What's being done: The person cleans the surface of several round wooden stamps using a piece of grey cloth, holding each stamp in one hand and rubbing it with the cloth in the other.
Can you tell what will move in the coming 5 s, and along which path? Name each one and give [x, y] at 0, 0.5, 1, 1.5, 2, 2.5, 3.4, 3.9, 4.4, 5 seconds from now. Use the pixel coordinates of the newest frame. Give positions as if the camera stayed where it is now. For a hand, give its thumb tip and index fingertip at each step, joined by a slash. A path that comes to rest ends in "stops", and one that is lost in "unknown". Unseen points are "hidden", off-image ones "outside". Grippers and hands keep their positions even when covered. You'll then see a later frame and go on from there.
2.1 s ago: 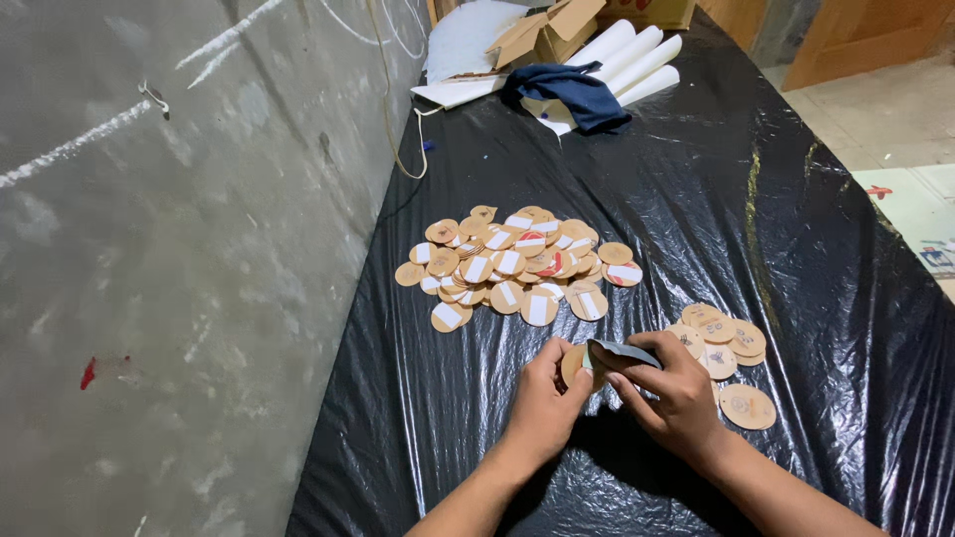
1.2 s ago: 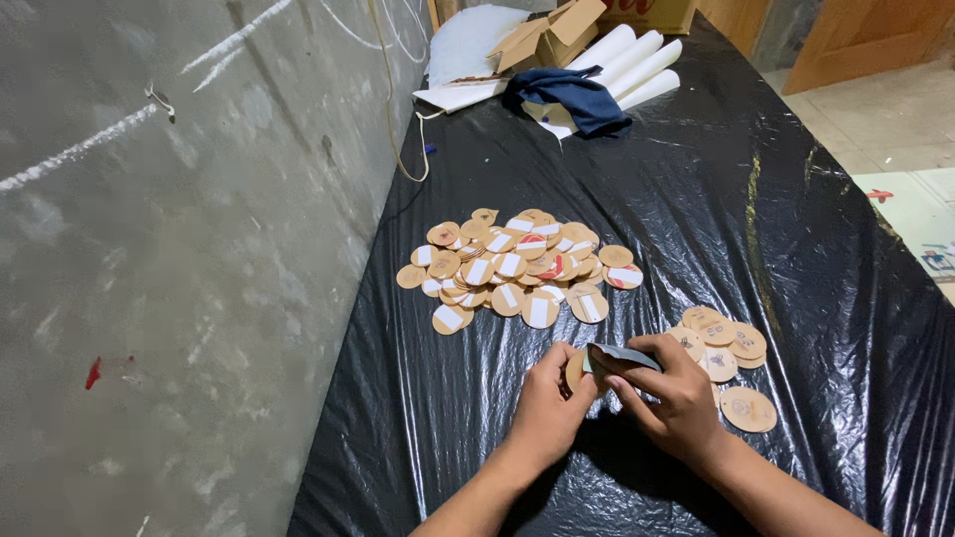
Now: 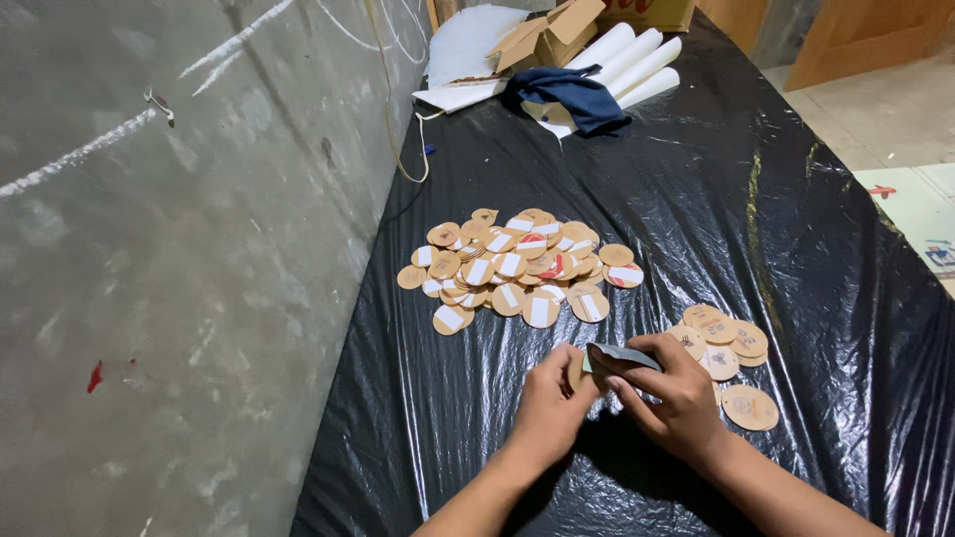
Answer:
round tan wooden stamp: [583, 370] [578, 366] [565, 355] [563, 359] stops
left hand: [594, 380]/[588, 385] [584, 370]/[583, 367] [569, 350]/[573, 351] [570, 351]/[572, 361] [566, 349]/[571, 354] [567, 347]/[567, 353] [566, 348]/[570, 353] [570, 349]/[571, 355] [569, 348]/[570, 355] [575, 356]/[573, 362]
right hand: [617, 381]/[615, 359] [618, 380]/[613, 357] [621, 379]/[617, 362] [605, 397]/[624, 370] [607, 391]/[617, 370] [606, 389]/[618, 383] [606, 392]/[620, 385] [606, 396]/[612, 382] [605, 396]/[619, 392] [604, 398]/[621, 393]

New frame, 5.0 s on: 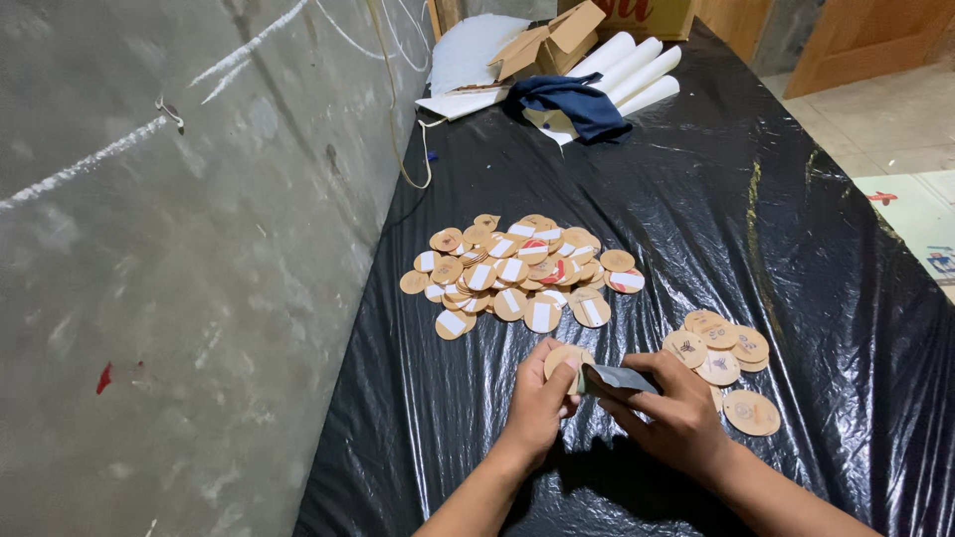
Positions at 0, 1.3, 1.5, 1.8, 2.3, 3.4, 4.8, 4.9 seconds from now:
grey cloth piece: [618, 379] [621, 382] [632, 366] [638, 373] [638, 370] [635, 377] [732, 295] [720, 297]
round tan wooden stamp: [569, 368] [571, 367] [574, 369] [576, 370] [589, 382] [579, 373] [592, 391] [590, 378]
left hand: [577, 360]/[575, 365] [577, 357]/[576, 364] [582, 361]/[578, 368] [583, 362]/[578, 369] [596, 371]/[592, 380] [587, 362]/[587, 374] [590, 394]/[585, 346] [583, 380]/[575, 332]
right hand: [606, 401]/[622, 396] [608, 402]/[633, 404] [622, 386]/[634, 380] [625, 392]/[641, 389] [629, 389]/[648, 392] [625, 392]/[635, 385] [716, 306]/[720, 280] [705, 311]/[707, 285]

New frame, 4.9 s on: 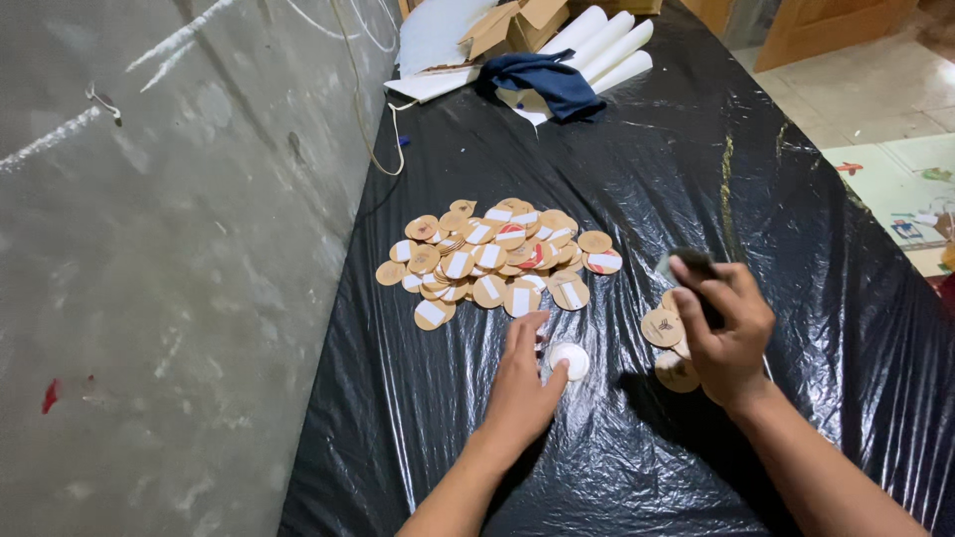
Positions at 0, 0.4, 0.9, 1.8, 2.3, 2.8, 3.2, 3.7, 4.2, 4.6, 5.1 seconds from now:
grey cloth piece: [692, 274] [566, 351] [559, 354] [662, 275] [660, 272] [643, 285] [607, 321] [601, 341] [607, 347] [594, 370] [604, 359]
round tan wooden stamp: [569, 361] hidden hidden hidden hidden hidden [668, 301] stops
round tan wooden stamp: [430, 315] [430, 315] [431, 314] [434, 314] [469, 305] [526, 332] [546, 341] [552, 343] [553, 342] [558, 349] [555, 351]
left hand: [562, 364]/[552, 316] [529, 344]/[525, 316] [458, 310]/[454, 290] [449, 324]/[427, 299] [464, 305]/[472, 306] [539, 336]/[536, 320] [554, 341]/[553, 330] [559, 339]/[569, 339] [558, 339]/[572, 333] [562, 343]/[577, 343] [561, 346]/[576, 345]
right hand: [679, 289]/[680, 263] [569, 379]/[566, 351] [568, 379]/[558, 353] [659, 309]/[668, 272] [660, 302]/[667, 273] [650, 317]/[650, 283] [613, 352]/[601, 337] [595, 368]/[594, 348] [598, 372]/[608, 361] [584, 394]/[598, 379] [589, 381]/[608, 382]

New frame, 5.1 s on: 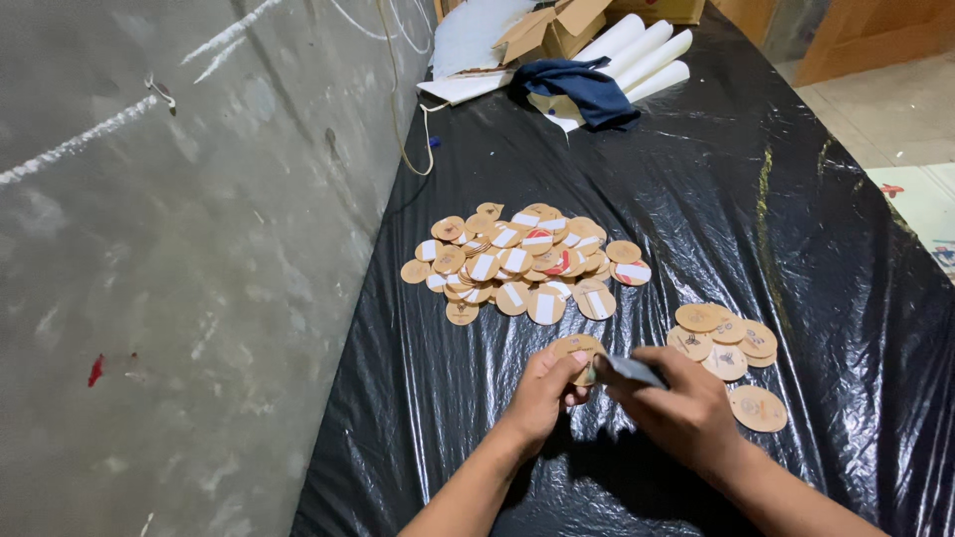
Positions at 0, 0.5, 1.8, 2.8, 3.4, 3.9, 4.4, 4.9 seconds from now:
left hand: [584, 354]/[599, 355] [583, 355]/[586, 369] [584, 355]/[600, 354] [586, 359]/[604, 359] [589, 362]/[605, 367] stops
right hand: [612, 392]/[632, 394] [604, 403]/[621, 390] [607, 388]/[628, 393] [610, 387]/[643, 398] [612, 398]/[636, 396] [620, 381]/[639, 388] [624, 376]/[650, 389] [622, 383]/[636, 388]

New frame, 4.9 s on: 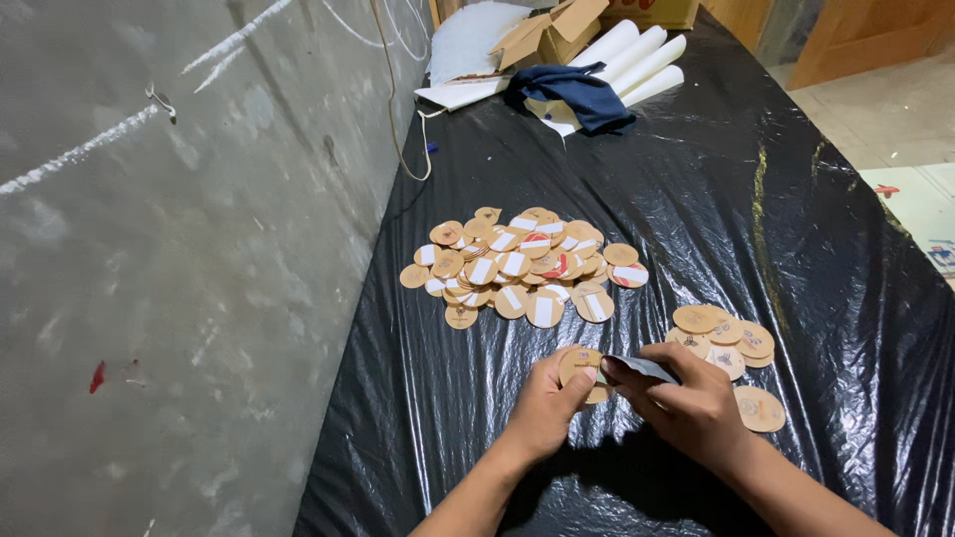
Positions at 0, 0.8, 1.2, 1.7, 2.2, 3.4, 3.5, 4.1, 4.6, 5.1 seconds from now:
grey cloth piece: [636, 368] [632, 378] [620, 401] [634, 378] [634, 373] [631, 393] [644, 369] [699, 306] [637, 371] [640, 396]
left hand: [597, 369]/[606, 374] [587, 355]/[607, 373] [584, 355]/[602, 364] [585, 357]/[608, 355] [587, 358]/[609, 366] [591, 362]/[613, 381] [591, 365]/[610, 386] [596, 370]/[609, 372] [596, 369]/[609, 392] [592, 367]/[608, 396]
right hand: [621, 385]/[635, 390] [613, 397]/[626, 392] [601, 420]/[630, 413] [610, 395]/[639, 399] [617, 395]/[635, 395] [613, 412]/[649, 412] [629, 388]/[666, 397] [690, 323]/[687, 303] [632, 395]/[617, 382] [619, 416]/[635, 396]

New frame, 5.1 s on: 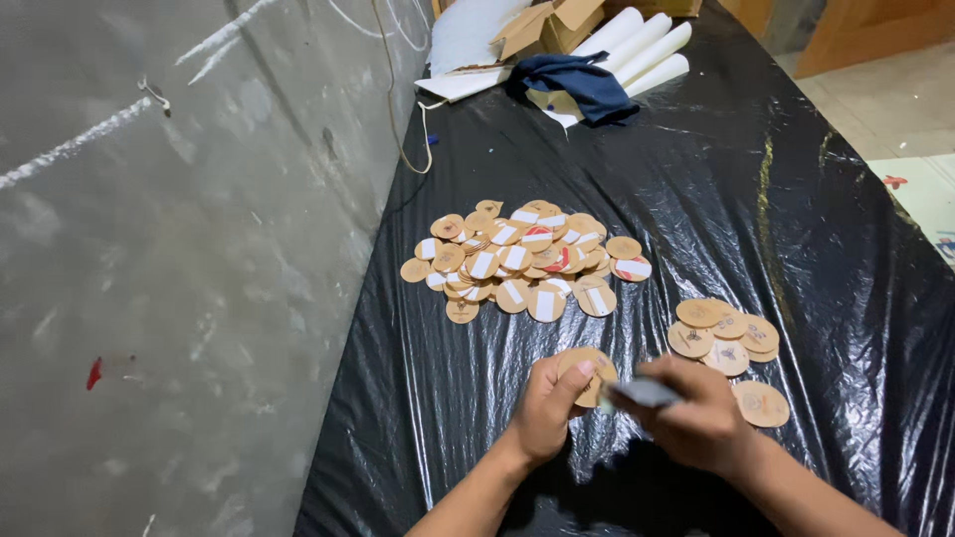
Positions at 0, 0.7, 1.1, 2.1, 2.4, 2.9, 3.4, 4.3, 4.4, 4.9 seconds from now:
grey cloth piece: [642, 392] [640, 387] [641, 381] [630, 360] [607, 411] [629, 383] [625, 381] [625, 396] [631, 383] [617, 408]
left hand: [593, 364]/[609, 393] [593, 367]/[603, 399] [594, 369]/[604, 400] [587, 349]/[600, 375] [578, 346]/[579, 372] [584, 352]/[594, 373] [581, 350]/[585, 376] [588, 357]/[591, 383] stops
right hand: [620, 413]/[636, 393] [615, 403]/[665, 417] [626, 400]/[635, 392] [623, 385]/[609, 363] [599, 431]/[621, 429] [628, 394]/[646, 405] [621, 395]/[627, 398] [619, 413]/[618, 407] [632, 403]/[617, 396] [615, 421]/[642, 423]

